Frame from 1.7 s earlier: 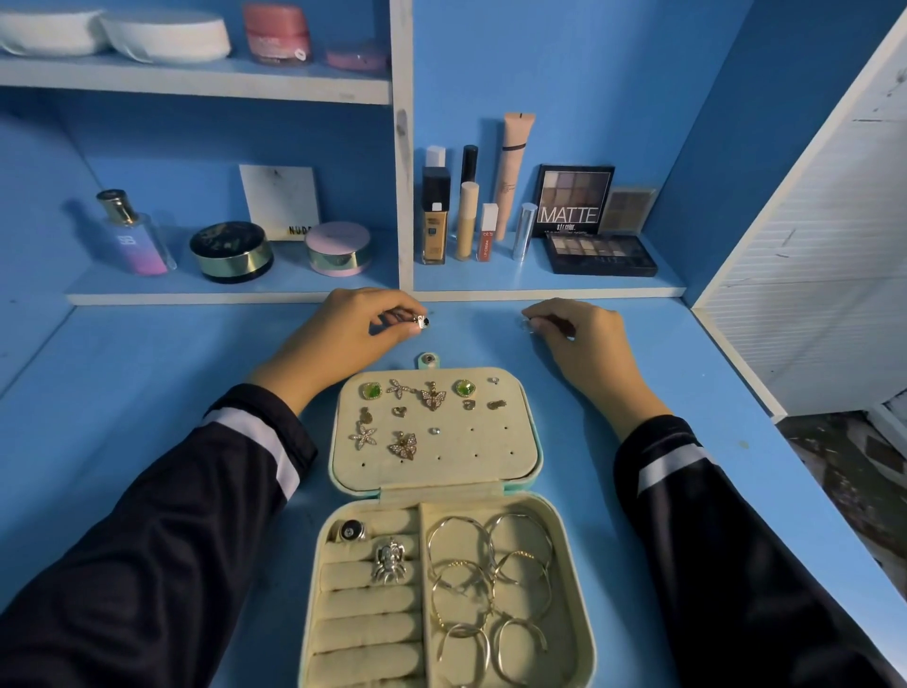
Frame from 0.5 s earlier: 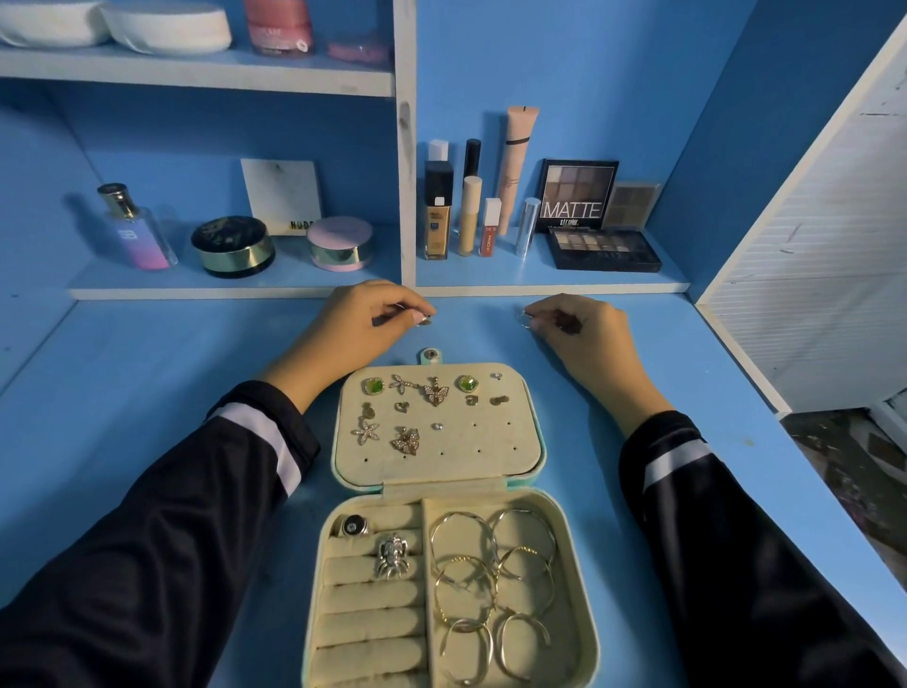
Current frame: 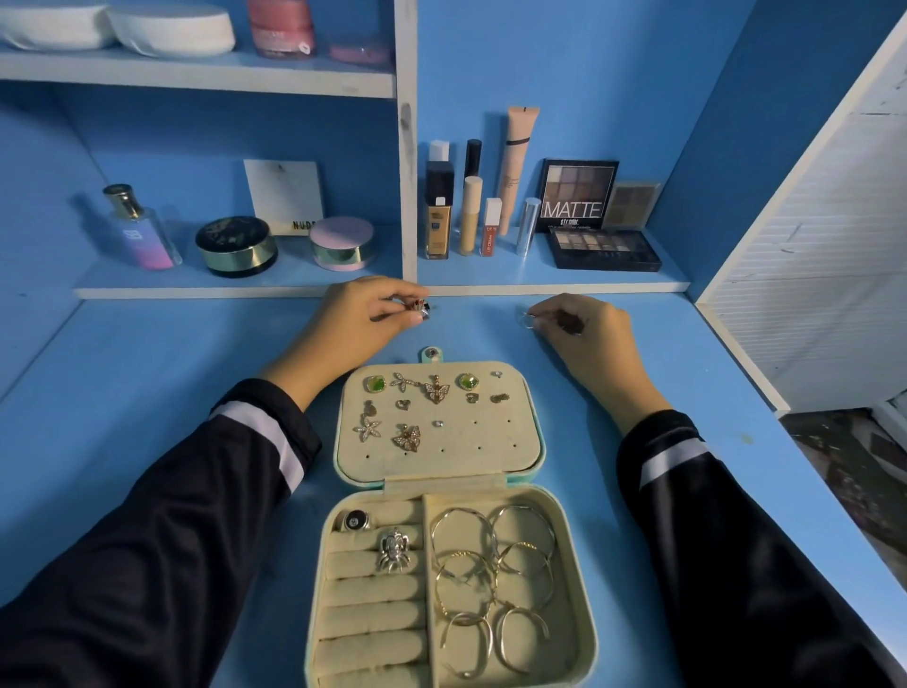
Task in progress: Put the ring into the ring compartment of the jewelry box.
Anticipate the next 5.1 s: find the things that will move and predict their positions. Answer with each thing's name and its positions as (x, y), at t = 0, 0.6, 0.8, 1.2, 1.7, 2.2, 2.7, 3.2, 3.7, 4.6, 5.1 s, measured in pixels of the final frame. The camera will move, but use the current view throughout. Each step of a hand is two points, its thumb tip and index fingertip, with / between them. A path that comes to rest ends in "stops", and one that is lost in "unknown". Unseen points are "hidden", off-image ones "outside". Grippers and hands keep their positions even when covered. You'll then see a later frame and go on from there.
silver playing-card ring: (421, 308) (368, 345) (345, 390) (339, 535) (351, 573) (352, 572) (359, 565) (359, 573) stops
thin silver band ring: (529, 321) (516, 351) (510, 386) (497, 454) (494, 465) (493, 464) (487, 465) (449, 510) (399, 583) (391, 592) (389, 595)
left hand: (415, 317)/(425, 290) (363, 357)/(367, 332) (342, 409)/(345, 382) (331, 559)/(344, 508) (344, 608)/(356, 556) (342, 593)/(358, 558) (354, 578)/(357, 564) (348, 579)/(365, 560) (334, 549)/(348, 485) (334, 548)/(359, 477) (335, 546)/(361, 479)
right hand: (536, 319)/(532, 318) (529, 360)/(525, 352) (527, 395)/(523, 388) (507, 467)/(507, 456) (507, 476)/(506, 465) (507, 476)/(503, 466) (501, 479)/(498, 466) (463, 517)/(460, 515) (419, 594)/(409, 599) (410, 595)/(394, 593) (405, 599)/(389, 596)

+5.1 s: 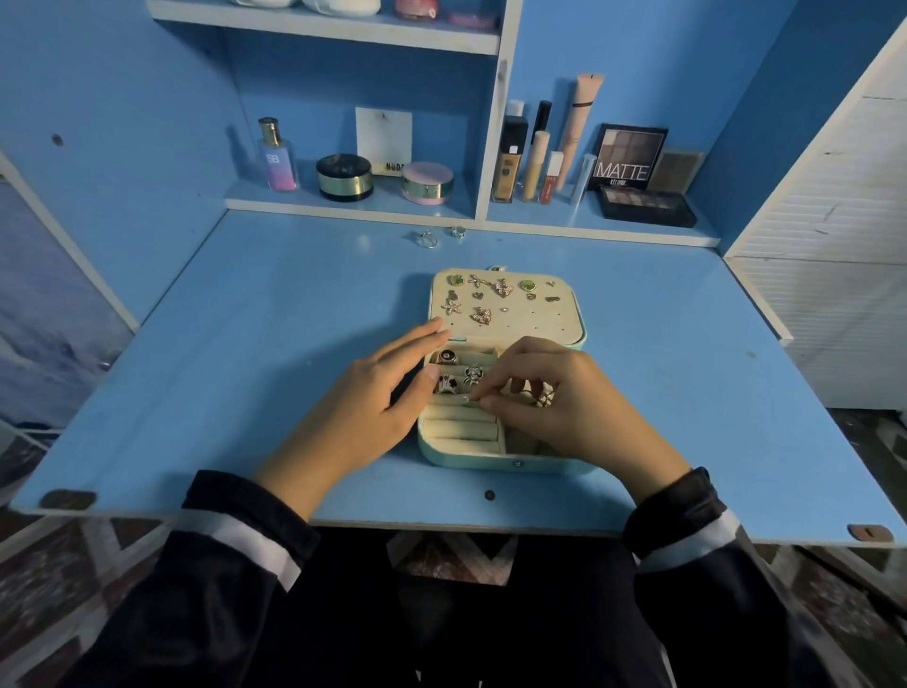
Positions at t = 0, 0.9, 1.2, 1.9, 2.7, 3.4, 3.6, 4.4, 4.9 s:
small decorated silver ring: (456, 233) (456, 233) (456, 233) (456, 233) (468, 240) (479, 237) (479, 238) (478, 238) (490, 224)
left hand: (434, 367)/(451, 331) (436, 371)/(452, 332) (437, 336)/(454, 317) (423, 236)/(427, 227) (421, 234)/(425, 233) (421, 226)/(420, 234) (424, 230)/(426, 229) (421, 236)/(426, 223) (427, 241)/(429, 223)
right hand: (484, 400)/(474, 395) (474, 401)/(472, 397) (511, 341)/(504, 336) (487, 238)/(476, 222) (482, 245)/(472, 239) (486, 237)/(483, 237) (490, 234)/(482, 237) (493, 238)/(480, 234) (503, 228)/(496, 219)

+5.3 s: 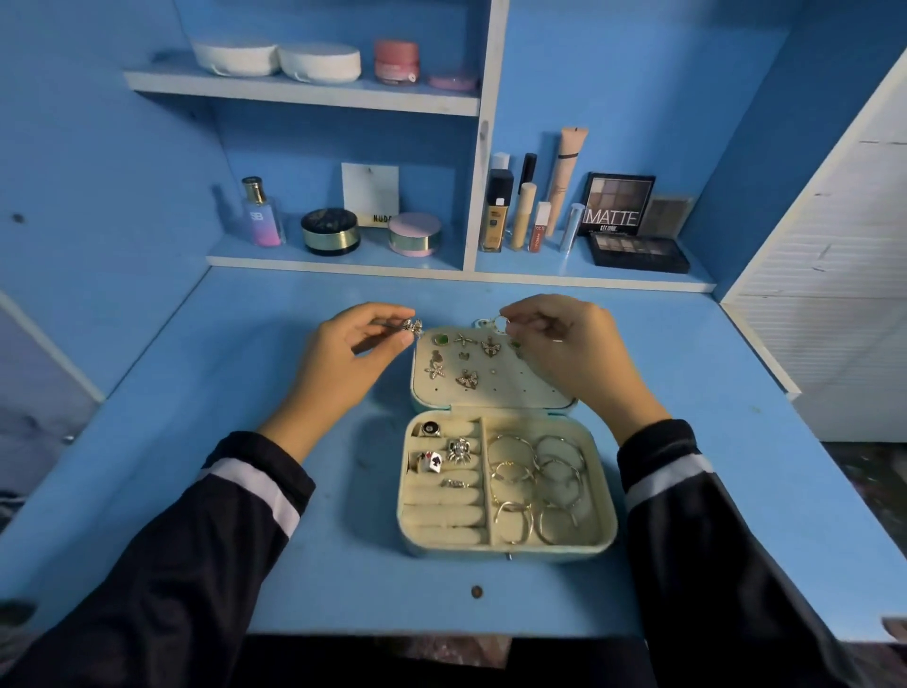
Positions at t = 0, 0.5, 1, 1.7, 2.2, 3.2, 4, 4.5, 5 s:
ornate silver ring: (412, 326) (424, 399) (426, 477) (434, 488) (435, 491) (430, 484) stops
small decorated silver ring: (499, 323) (500, 371) (499, 376) (499, 377) (499, 377) (478, 463) (462, 527) stops
left hand: (408, 335)/(413, 313) (420, 418)/(424, 392) (424, 495)/(431, 467) (426, 500)/(428, 483) (430, 499)/(437, 494) (418, 435)/(424, 394) stops
right hand: (514, 327)/(502, 315) (515, 376)/(507, 360) (512, 382)/(504, 367) (514, 384)/(506, 368) (513, 384)/(505, 369) (490, 473)/(479, 452) (480, 524)/(465, 507) (473, 527)/(459, 517) (467, 529)/(445, 515)

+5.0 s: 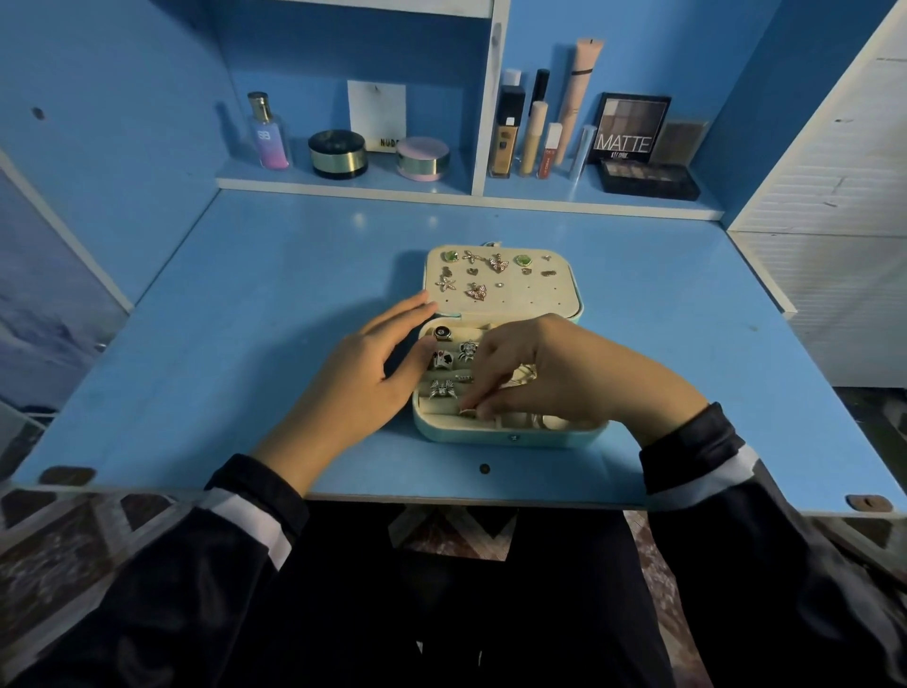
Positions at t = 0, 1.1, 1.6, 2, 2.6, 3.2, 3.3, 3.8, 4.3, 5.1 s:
mint green jewelry box: (506, 350) (506, 350) (506, 350) (506, 350) (506, 350) (512, 333) (513, 328) (516, 306) (520, 297) (530, 322)
small decorated silver ring: (468, 411) (469, 410) (471, 411) (482, 381) stops
left hand: (432, 340)/(439, 301) (432, 340)/(439, 302) (431, 339)/(439, 302) (437, 309)/(433, 269) (439, 267)/(433, 235) (433, 245)/(433, 207) (432, 240)/(432, 200) (438, 204)/(445, 168) (443, 174)/(450, 155) (444, 215)/(451, 181)
right hand: (477, 414)/(457, 400) (477, 415)/(462, 398) (482, 408)/(466, 391) (555, 302)/(558, 276) (553, 294)/(565, 256) (550, 275)/(566, 227) (550, 270)/(567, 222) (578, 227)/(585, 198) (595, 201)/(598, 167) (623, 245)/(641, 201)

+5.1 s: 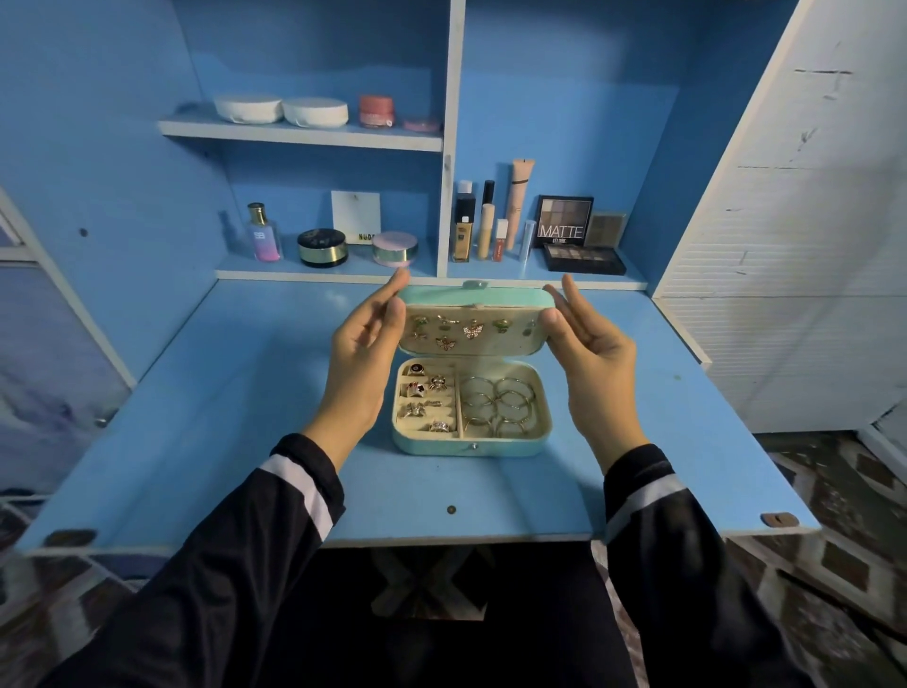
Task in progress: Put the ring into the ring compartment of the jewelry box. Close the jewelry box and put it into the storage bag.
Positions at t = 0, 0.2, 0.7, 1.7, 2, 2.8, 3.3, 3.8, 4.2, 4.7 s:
mint green jewelry box: (472, 377) (474, 385) (472, 400) (468, 384) (457, 340) (457, 312) stops
left hand: (407, 299)/(413, 273) (406, 329)/(417, 303) (402, 398)/(411, 362) (426, 420)/(417, 367) (419, 373)/(412, 326) (417, 349)/(414, 305) (415, 350)/(412, 312) (436, 336)/(444, 314) (430, 334)/(434, 305) (429, 327)/(430, 300)
right hand: (549, 316)/(561, 282) (548, 343)/(550, 313) (546, 414)/(548, 366) (529, 422)/(530, 368) (513, 373)/(514, 326) (503, 348)/(506, 307) (498, 350)/(505, 308) (484, 345)/(483, 313) (463, 350)/(467, 314) (462, 348)/(463, 309)

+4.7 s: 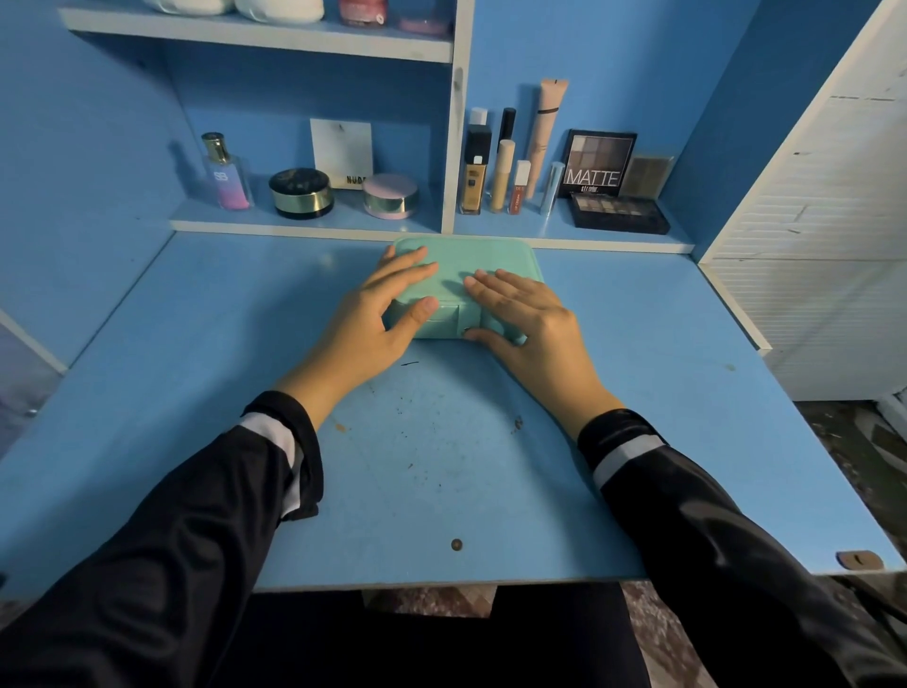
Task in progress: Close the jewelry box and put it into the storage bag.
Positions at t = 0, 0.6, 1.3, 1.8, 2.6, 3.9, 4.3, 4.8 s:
mint green jewelry box: (465, 289) (466, 289) (467, 291) (465, 289) (471, 289) (659, 262) (662, 261) (747, 205)
left hand: (431, 301)/(432, 266) (430, 303)/(434, 267) (429, 310)/(433, 272) (428, 308)/(422, 255) (424, 305)/(385, 249) (615, 286)/(582, 237) (607, 282)/(576, 233) (508, 142)/(493, 111)
right hand: (471, 328)/(474, 279) (471, 327)/(470, 284) (474, 322)/(474, 289) (475, 324)/(485, 273) (512, 316)/(542, 264) (682, 293)/(701, 255) (678, 292)/(702, 257) (582, 179)/(610, 141)

